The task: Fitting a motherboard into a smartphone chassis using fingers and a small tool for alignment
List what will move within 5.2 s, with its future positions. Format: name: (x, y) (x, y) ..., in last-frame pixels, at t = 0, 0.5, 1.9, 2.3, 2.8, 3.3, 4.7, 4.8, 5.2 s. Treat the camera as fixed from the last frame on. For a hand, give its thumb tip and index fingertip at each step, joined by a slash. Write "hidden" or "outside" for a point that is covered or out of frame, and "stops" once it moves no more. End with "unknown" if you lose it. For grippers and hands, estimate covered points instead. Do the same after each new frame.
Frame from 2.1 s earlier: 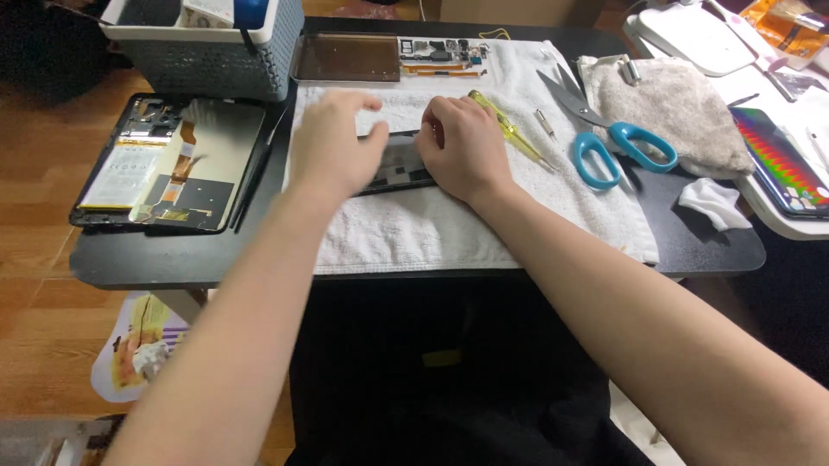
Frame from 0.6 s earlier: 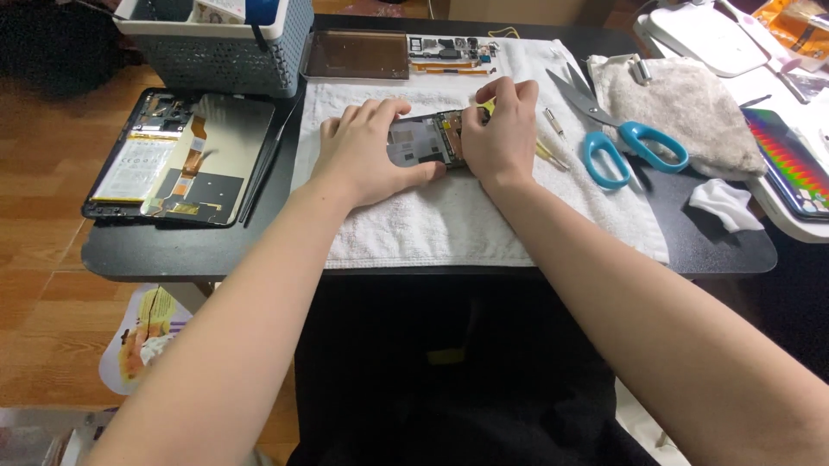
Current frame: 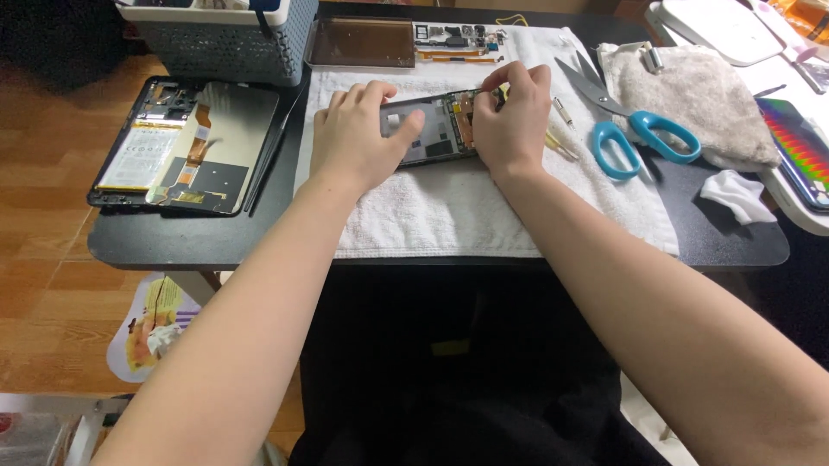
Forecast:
open smartphone chassis: (427, 129) (430, 114) (420, 101) (429, 107) (424, 124) stops
left hand: (418, 116)/(399, 99) (406, 91)/(382, 71) (334, 95)/(345, 57) (328, 63)/(362, 65) (307, 32)/(353, 69) (347, 110)/(361, 113) (350, 119)/(361, 131) (354, 115)/(363, 128) (345, 121)/(367, 131)
right hand: (488, 96)/(488, 92) (516, 91)/(504, 87) (517, 105)/(498, 77) (525, 98)/(499, 74) (510, 97)/(486, 90) (518, 104)/(490, 103) (510, 107)/(484, 112) (510, 107)/(482, 112) (506, 112)/(480, 118)

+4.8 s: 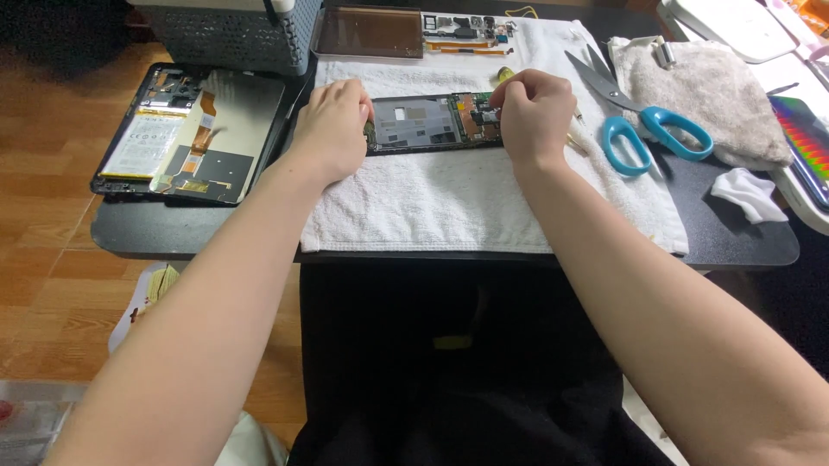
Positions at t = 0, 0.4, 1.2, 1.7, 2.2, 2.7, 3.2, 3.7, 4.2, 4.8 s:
left hand: (359, 106)/(368, 120) (350, 112)/(373, 122) (351, 118)/(373, 120) (376, 114)/(367, 125) (376, 118)/(369, 123) (370, 106)/(371, 121) (391, 95)/(393, 114) (393, 98)/(386, 114) (361, 61)/(356, 103) (394, 91)/(366, 121)
right hand: (518, 101)/(490, 105) (515, 105)/(487, 111) (512, 105)/(483, 111) (509, 106)/(482, 113) (506, 105)/(476, 112) (510, 104)/(481, 110) (510, 106)/(481, 111) (510, 108)/(481, 112) (509, 106)/(480, 111) (512, 117)/(487, 121)

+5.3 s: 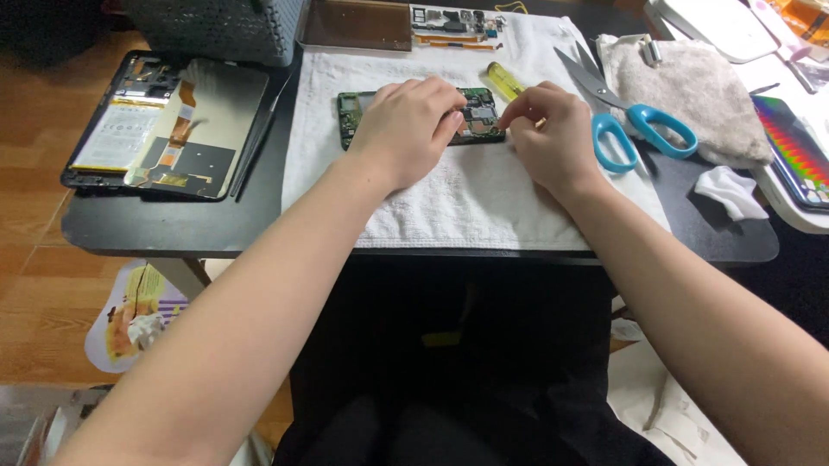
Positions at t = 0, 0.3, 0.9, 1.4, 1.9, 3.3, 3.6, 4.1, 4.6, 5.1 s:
left hand: (454, 115)/(461, 113) (449, 124)/(466, 131) (440, 127)/(469, 131) (441, 129)/(470, 134) (460, 143)/(462, 136) (455, 133)/(444, 141) (455, 130)/(442, 141) (446, 139)/(442, 143) (453, 132)/(449, 139) (452, 128)/(446, 136)
right hand: (525, 127)/(504, 130) (511, 129)/(498, 131) (491, 132)/(492, 131) (488, 133)/(490, 138) (490, 136)/(492, 133) (484, 134)/(486, 136) (488, 133)/(489, 133) (491, 128)/(488, 125) (490, 134)/(487, 126) (490, 138)/(492, 137)

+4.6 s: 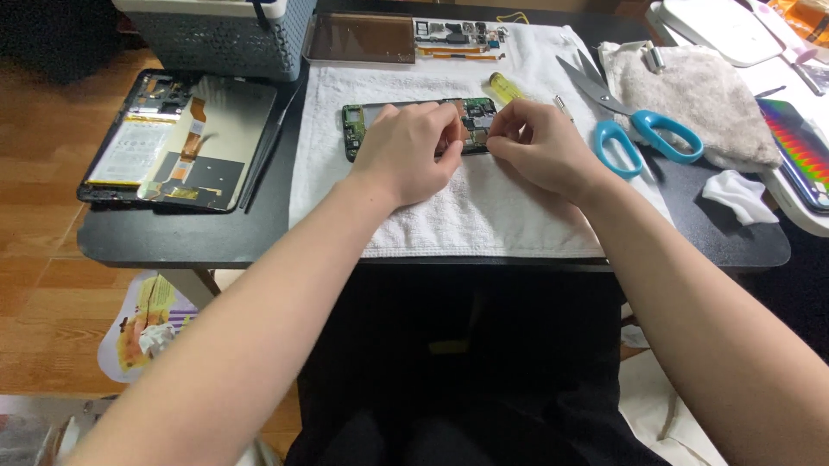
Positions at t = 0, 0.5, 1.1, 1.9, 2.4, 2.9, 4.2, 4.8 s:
left hand: (455, 142)/(451, 148) (454, 138)/(448, 146) (460, 149)/(479, 136) (467, 154)/(458, 133) (466, 144)/(455, 147) (459, 147)/(447, 141) (457, 152)/(446, 148) (450, 141)/(445, 141)

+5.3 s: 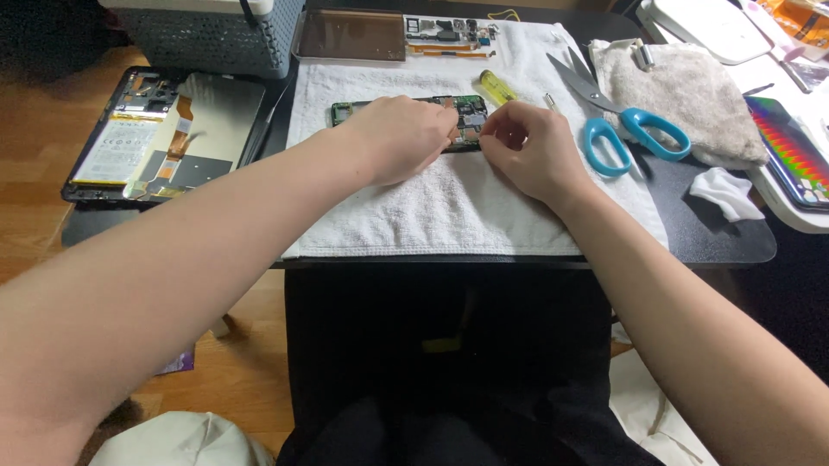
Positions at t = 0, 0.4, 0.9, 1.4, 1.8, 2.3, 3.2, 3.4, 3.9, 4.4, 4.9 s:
thin antenna cable: hidden hidden hidden (452, 152) (447, 153) (441, 155) (444, 150) (443, 148) (444, 167) (438, 130) (433, 95)
left hand: (443, 139)/(433, 141) (436, 131)/(432, 143) (422, 137)/(430, 146) (408, 150)/(422, 153) (415, 151)/(421, 158) (427, 156)/(424, 161) (439, 138)/(431, 147) (440, 139)/(433, 148) (416, 121)/(414, 134) (405, 107)/(407, 116) (462, 50)/(457, 65)
right hand: (484, 143)/(482, 134) (508, 134)/(496, 132) (512, 133)/(497, 131) (515, 131)/(491, 145) (496, 144)/(481, 147) (472, 154)/(475, 153) (461, 160)/(463, 157) (457, 159)/(465, 161) (490, 87)/(495, 96) (453, 64)/(454, 59) (466, 62)/(463, 65)

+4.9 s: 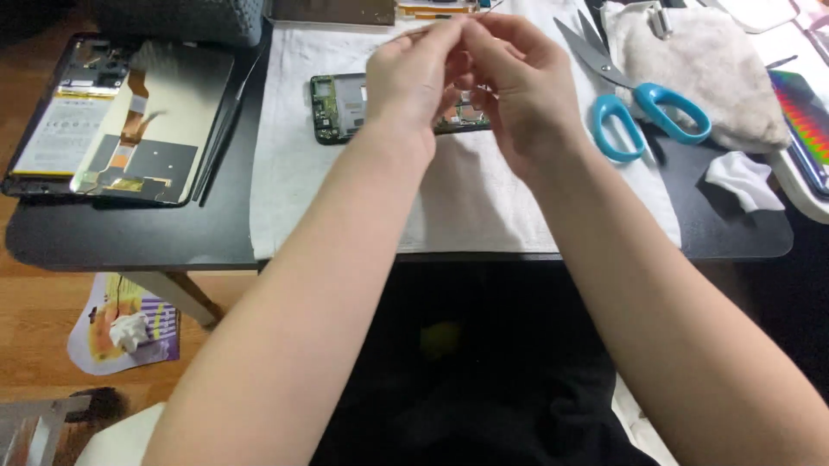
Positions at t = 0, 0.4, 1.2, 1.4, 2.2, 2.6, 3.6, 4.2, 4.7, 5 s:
open smartphone chassis: (400, 105) (400, 105) (400, 105) (400, 105) (400, 105) (400, 105) (400, 105) (408, 89) (401, 98) (404, 99)
thin antenna cable: (432, 53) (430, 16) outside outside (450, 8) (449, 9) (435, 21) stops
left hand: (465, 2)/(460, 22) (492, 9)/(491, 26) (490, 5)/(490, 12) outside/(474, 3) (422, 14)/(421, 19) (423, 9)/(422, 17) (371, 41)/(386, 51) (413, 85)/(403, 68) (442, 91)/(415, 63) (465, 131)/(427, 54)
right hand: (470, 18)/(466, 21) (500, 15)/(496, 27) (491, 10)/(493, 16) outside/(517, 14) (518, 22)/(521, 21) (527, 28)/(512, 25) (512, 22)/(497, 19) (435, 87)/(437, 75) (508, 74)/(508, 46) (524, 79)/(531, 66)

